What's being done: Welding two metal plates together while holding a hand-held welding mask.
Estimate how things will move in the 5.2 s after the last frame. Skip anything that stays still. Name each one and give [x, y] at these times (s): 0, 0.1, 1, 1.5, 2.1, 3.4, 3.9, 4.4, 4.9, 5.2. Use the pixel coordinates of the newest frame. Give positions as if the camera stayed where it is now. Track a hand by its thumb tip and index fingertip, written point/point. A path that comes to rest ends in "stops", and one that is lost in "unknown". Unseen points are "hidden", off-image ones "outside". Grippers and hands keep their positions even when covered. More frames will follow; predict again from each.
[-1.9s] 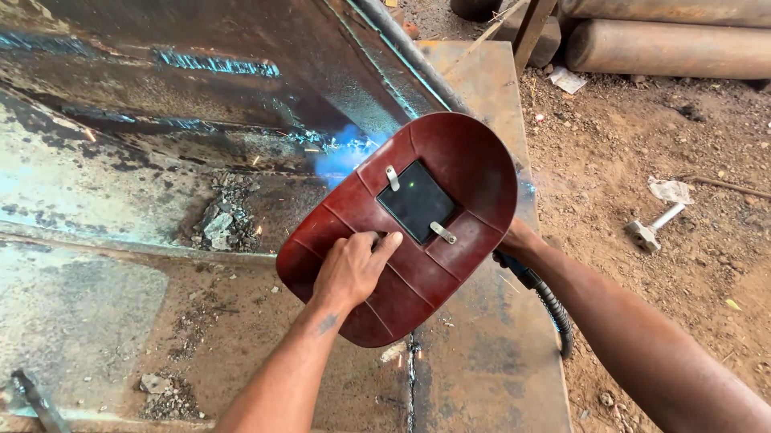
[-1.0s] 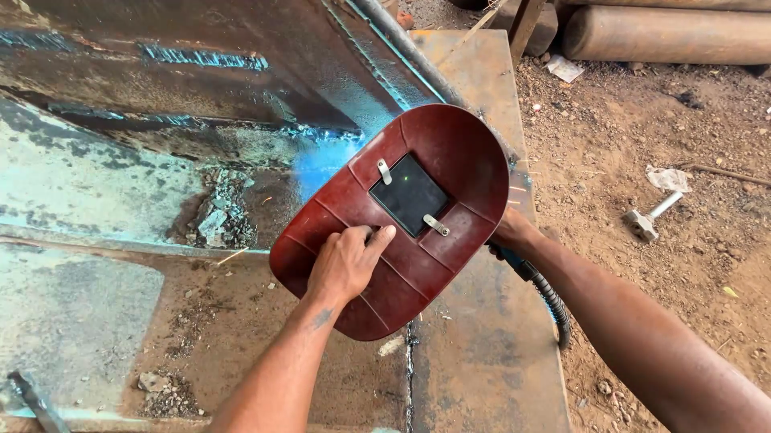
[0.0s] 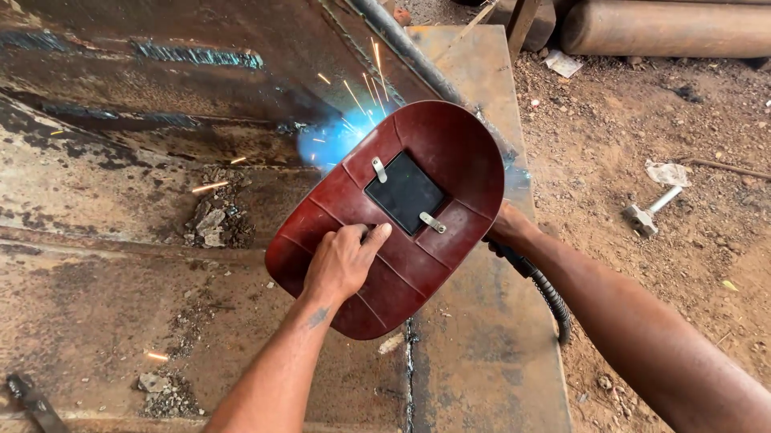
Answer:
dark red hand-held welding mask: [385, 220] [384, 218] [247, 189] [286, 174] [268, 206] [288, 214] [337, 227] [379, 245] stops
blue-handled welding torch: [501, 249] [501, 248] [521, 239] [521, 255] [513, 255] [507, 251] [508, 251] [520, 264] stops
left hand: [388, 224]/[369, 249] [383, 223]/[366, 255] [261, 199]/[260, 241] [299, 185]/[291, 225] [282, 212]/[279, 251] [297, 220]/[291, 259] [341, 234]/[326, 258] [377, 252]/[352, 275] [375, 254]/[350, 273] [377, 255]/[348, 285]
right hand: [468, 217]/[472, 226] [466, 215]/[476, 227] [483, 204]/[487, 223] [485, 230]/[491, 240] [477, 231]/[477, 238] [475, 225]/[473, 228] [470, 221]/[473, 227] [482, 230]/[485, 239] [485, 231]/[483, 232] [482, 228]/[485, 231]

